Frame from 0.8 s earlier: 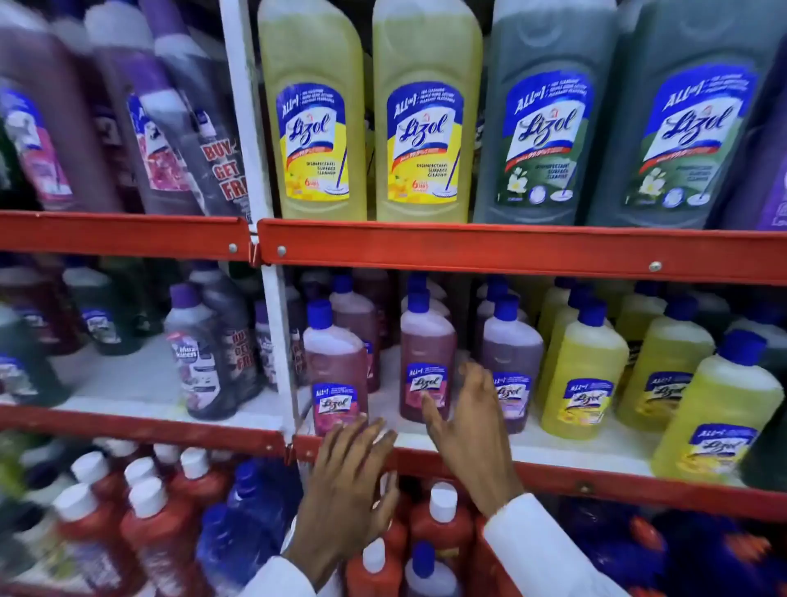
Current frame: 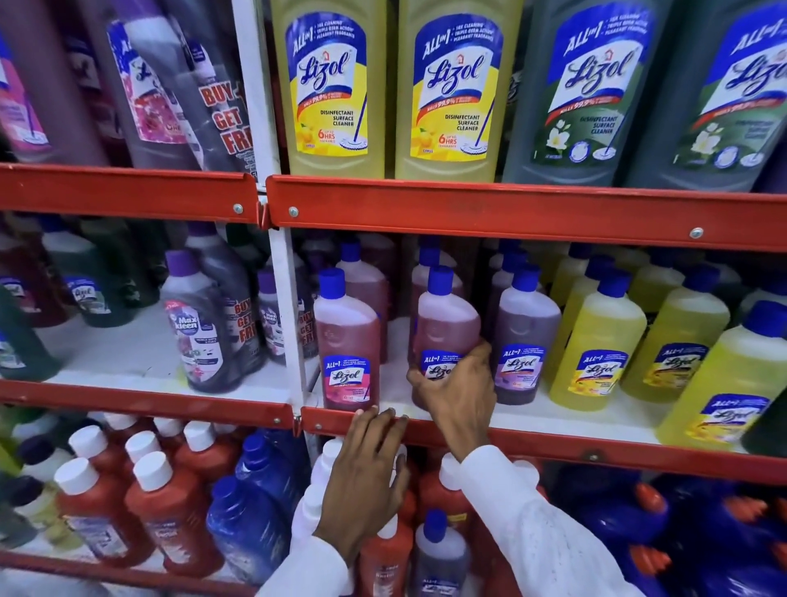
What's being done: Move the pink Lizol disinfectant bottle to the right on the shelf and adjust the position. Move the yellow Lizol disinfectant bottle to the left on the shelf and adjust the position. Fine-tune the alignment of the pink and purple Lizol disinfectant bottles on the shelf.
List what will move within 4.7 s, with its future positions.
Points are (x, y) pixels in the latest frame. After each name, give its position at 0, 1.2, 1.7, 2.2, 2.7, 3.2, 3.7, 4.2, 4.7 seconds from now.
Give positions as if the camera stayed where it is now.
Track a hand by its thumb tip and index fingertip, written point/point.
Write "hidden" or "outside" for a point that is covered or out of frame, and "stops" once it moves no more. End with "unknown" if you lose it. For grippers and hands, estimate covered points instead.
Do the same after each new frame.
purple Lizol bottle with blue cap: (523, 337) (523, 338) (511, 356) (530, 360) stops
small yellow Lizol bottle with blue cap: (598, 342) (598, 342) (598, 342) (607, 341) (608, 349) (618, 367) stops
left hand: (402, 461)/(404, 424) (410, 456)/(407, 417) (405, 460)/(394, 421) (425, 451)/(411, 422) (426, 450)/(410, 423) (430, 451)/(411, 424) (432, 408)/(410, 379) (424, 404)/(420, 376) (415, 406)/(411, 380)
right hand: (409, 368)/(471, 349) (482, 370)/(546, 355) (468, 397)/(537, 372) (566, 363)/(637, 354) (561, 366)/(637, 351) (567, 384)/(654, 367) (470, 438)/(478, 397) (467, 432)/(465, 381) (469, 427)/(463, 380)

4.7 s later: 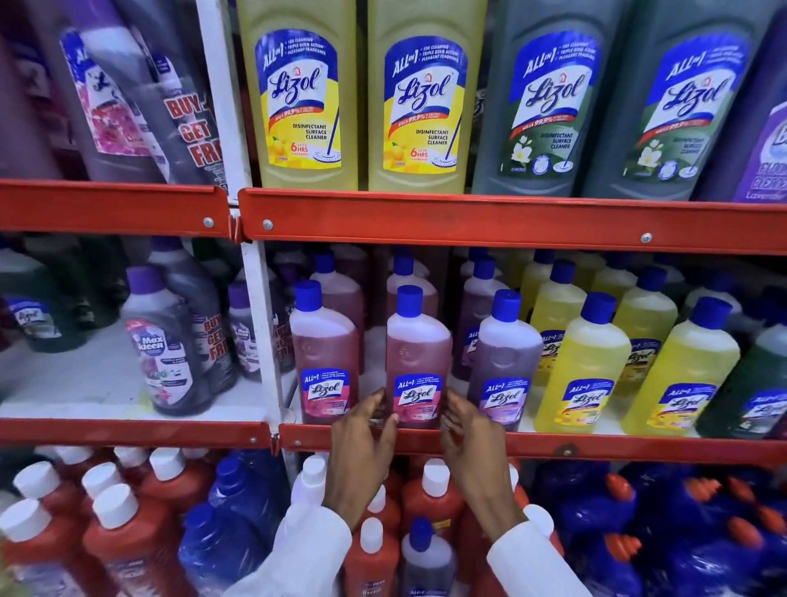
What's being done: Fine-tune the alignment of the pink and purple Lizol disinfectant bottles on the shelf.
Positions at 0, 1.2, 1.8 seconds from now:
left hand: (396, 415)/(391, 389) (482, 416)/(479, 393) (535, 430)/(542, 419)
right hand: (449, 432)/(441, 386) (520, 442)/(520, 388) (609, 437)/(614, 416)

